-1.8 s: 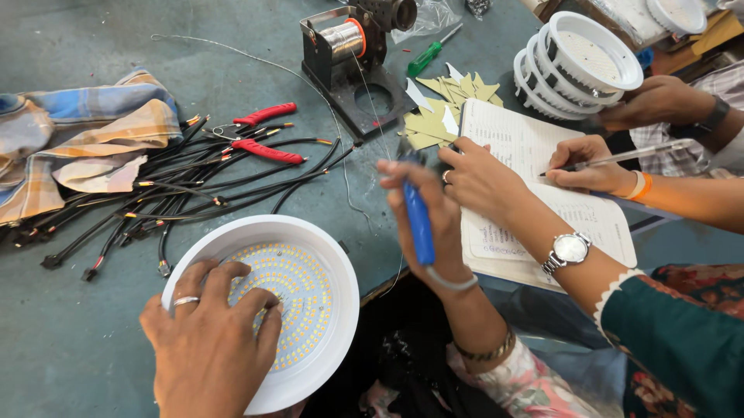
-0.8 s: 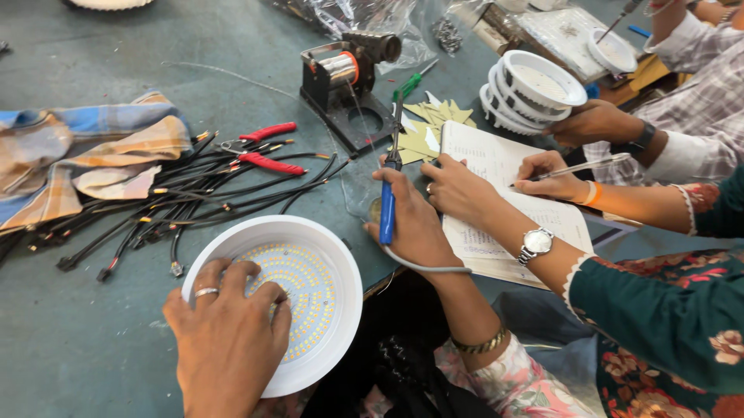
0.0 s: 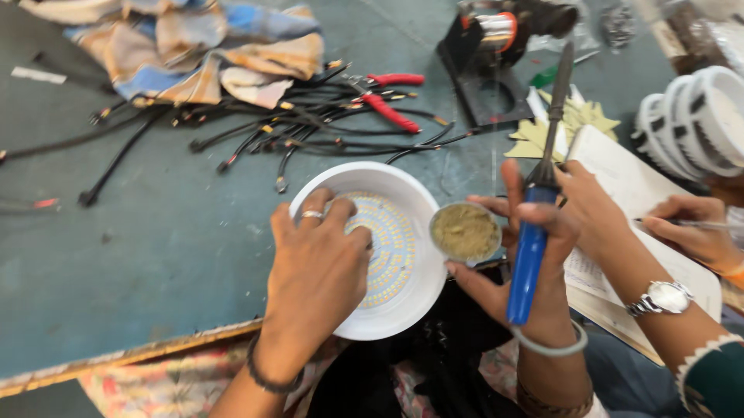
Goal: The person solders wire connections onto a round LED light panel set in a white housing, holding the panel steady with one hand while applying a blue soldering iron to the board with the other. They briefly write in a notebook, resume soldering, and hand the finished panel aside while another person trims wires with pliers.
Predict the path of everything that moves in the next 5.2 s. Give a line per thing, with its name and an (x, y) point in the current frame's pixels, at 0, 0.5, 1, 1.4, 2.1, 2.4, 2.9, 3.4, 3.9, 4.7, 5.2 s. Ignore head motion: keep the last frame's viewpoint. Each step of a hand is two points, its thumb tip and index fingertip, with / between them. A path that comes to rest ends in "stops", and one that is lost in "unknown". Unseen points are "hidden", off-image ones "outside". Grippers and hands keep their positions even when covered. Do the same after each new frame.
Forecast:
blue soldering iron: (539, 195) (455, 202) (448, 199) (443, 198) (438, 212) (432, 216) (428, 218) (427, 219) (429, 219) (448, 197) (593, 173)
small blue flux tin: (465, 232) (407, 238) (401, 235) (399, 236) (400, 246) (398, 250) (397, 251) (395, 254) (398, 252) (408, 238) (505, 207)
left hand: (366, 252)/(360, 245) (352, 244)/(351, 236) (349, 244)/(349, 236) (349, 244)/(348, 235) (357, 245)/(354, 239) (357, 246)/(354, 241) (355, 246)/(353, 242) (356, 247)/(353, 240) (355, 242)/(358, 237) (355, 244)/(361, 238) (367, 249)/(363, 245)
right hand: (447, 265)/(515, 215) (403, 270)/(435, 219) (398, 265)/(428, 214) (398, 268)/(422, 216) (404, 274)/(420, 231) (401, 279)/(413, 234) (402, 281)/(409, 235) (398, 284)/(409, 236) (406, 281)/(409, 236) (408, 271)/(433, 215) (494, 239)/(569, 194)

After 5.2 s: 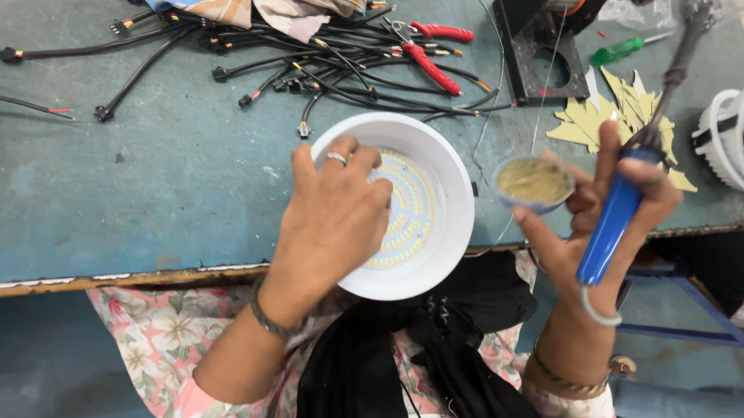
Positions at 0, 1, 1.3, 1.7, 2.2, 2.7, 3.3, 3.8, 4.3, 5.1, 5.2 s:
blue soldering iron: (642, 157) (664, 185) (665, 178) (692, 193) (694, 203) (690, 206) (673, 213) (620, 240) (612, 200) (613, 235) (610, 236)
small blue flux tin: (532, 183) (576, 187) (571, 180) stops
round white LED light housing: (389, 206) (417, 214) (420, 206) (421, 204) (424, 206) (425, 204) (424, 201) (416, 199) (409, 199) (395, 206) (396, 205)
left hand: (378, 207)/(374, 202) (406, 222)/(406, 218) (413, 201)/(419, 202) (413, 204)/(412, 203) (414, 213)/(406, 208) (414, 209)/(404, 205) (409, 206)/(405, 205) (402, 196)/(396, 194) (402, 194)/(398, 186) (393, 202)/(390, 188) (394, 201)/(390, 187)
right hand: (513, 216)/(609, 177) (565, 203)/(644, 188) (567, 195)/(647, 180) (578, 204)/(668, 199) (577, 215)/(664, 210) (576, 219)/(657, 213) (594, 225)/(649, 227) (645, 250)/(629, 229) (634, 189)/(614, 189) (631, 231)/(629, 227) (630, 234)/(631, 230)

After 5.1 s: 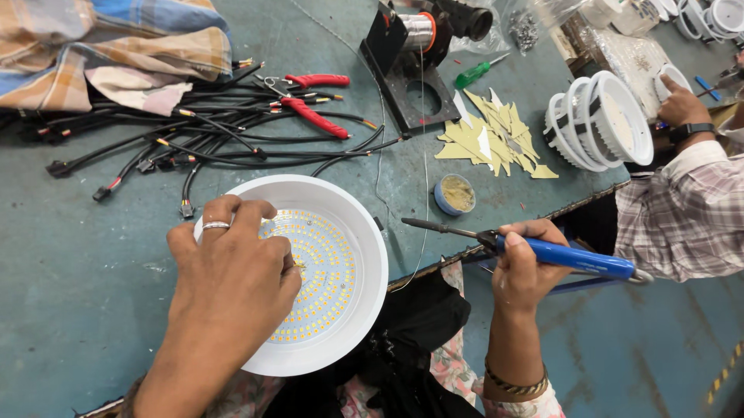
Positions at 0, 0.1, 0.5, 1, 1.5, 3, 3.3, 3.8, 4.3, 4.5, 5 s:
blue soldering iron: (502, 243) (500, 245) (494, 242) (506, 235) (490, 220) (547, 223) (546, 231) (496, 263) (434, 267) (431, 266) (427, 264)
round white LED light housing: (293, 274) (294, 273) (296, 271) (297, 271) (298, 272) (304, 272) (304, 276) (316, 265) stops
left hand: (290, 272)/(284, 256) (290, 270)/(284, 255) (292, 267)/(286, 253) (292, 269)/(286, 255) (291, 270)/(287, 256) (296, 274)/(291, 261) (297, 278)/(292, 267) (297, 271)/(293, 265) (303, 266)/(298, 262) stops
right hand: (514, 237)/(512, 232) (514, 239)/(515, 235) (508, 237)/(510, 232) (520, 229)/(515, 226) (500, 212)/(499, 209) (563, 213)/(546, 215) (561, 219)/(545, 221) (519, 257)/(519, 247) (437, 260)/(444, 255) (430, 259)/(437, 256) (428, 257)/(434, 250)

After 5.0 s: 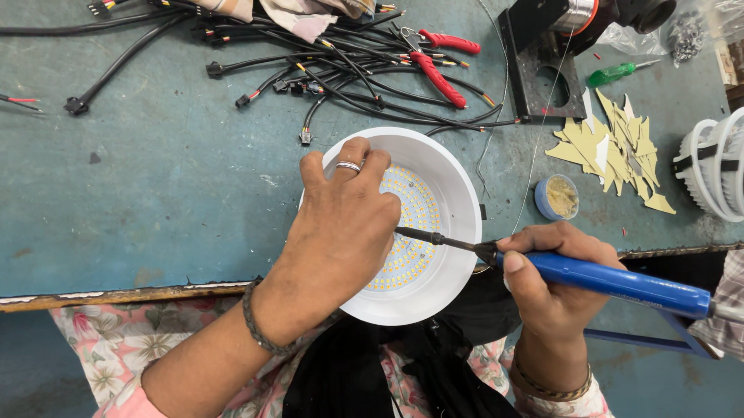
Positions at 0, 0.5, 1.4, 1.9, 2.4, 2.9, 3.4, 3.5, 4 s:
blue soldering iron: (506, 258) (511, 256) (503, 248) (548, 223) (552, 242) (596, 263) (561, 219) (562, 218) (566, 212)
left hand: (378, 221)/(375, 218) (378, 221)/(377, 220) (377, 220)/(374, 220) (378, 223)/(373, 220) (382, 229)/(376, 222) (389, 229)/(383, 220) (414, 225)/(404, 219) (417, 226)/(406, 219) (393, 160)/(379, 141)
right hand: (510, 251)/(516, 246) (516, 249)/(523, 245) (506, 241)/(512, 238) (553, 209)/(550, 211) (568, 232)/(566, 230) (610, 286)/(619, 258) (556, 242)/(566, 221) (558, 241)/(567, 220) (563, 227)/(568, 214)

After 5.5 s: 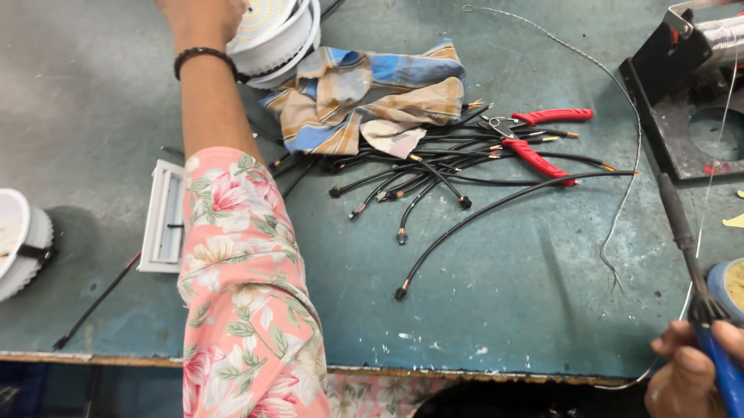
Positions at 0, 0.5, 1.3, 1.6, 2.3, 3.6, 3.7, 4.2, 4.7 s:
blue soldering iron: (709, 325) (707, 339) outside outside hidden hidden hidden hidden hidden
round white LED light housing: hidden hidden (333, 407) outside (510, 377) (501, 358) (502, 359) (505, 365) (500, 356)
right hand: (695, 357)/(693, 342) (688, 366)/(685, 354) outside outside outside (584, 373)/(534, 335) (584, 372)/(535, 335) (586, 378)/(537, 348) (563, 379)/(625, 292)

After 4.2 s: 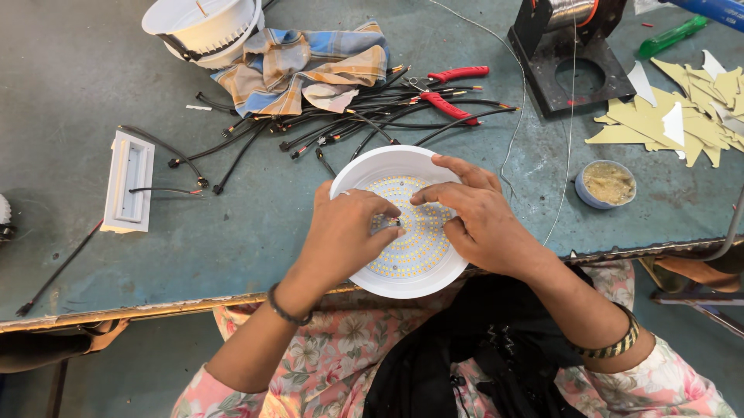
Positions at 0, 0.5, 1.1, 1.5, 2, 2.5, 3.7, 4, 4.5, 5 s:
round white LED light housing: (400, 222) (395, 216) (328, 238) (334, 250) (349, 244) (353, 243) (372, 212) (395, 242) (395, 232) (399, 227)
left hand: (397, 232)/(394, 221) (389, 223)/(379, 226) (325, 236)/(315, 238) (328, 249)/(318, 254) (336, 243)/(323, 245) (348, 237)/(336, 243) (367, 220)/(365, 218) (386, 250)/(385, 245) (383, 233)/(387, 232) (386, 222)/(391, 217)
right hand: (455, 222)/(418, 202) (443, 228)/(472, 153) (406, 221)/(381, 214) (362, 223)/(340, 226) (378, 215)/(369, 201) (390, 208)/(384, 203) (428, 198)/(402, 159) (429, 190)/(409, 171) (453, 211)/(441, 156) (458, 204)/(437, 155)

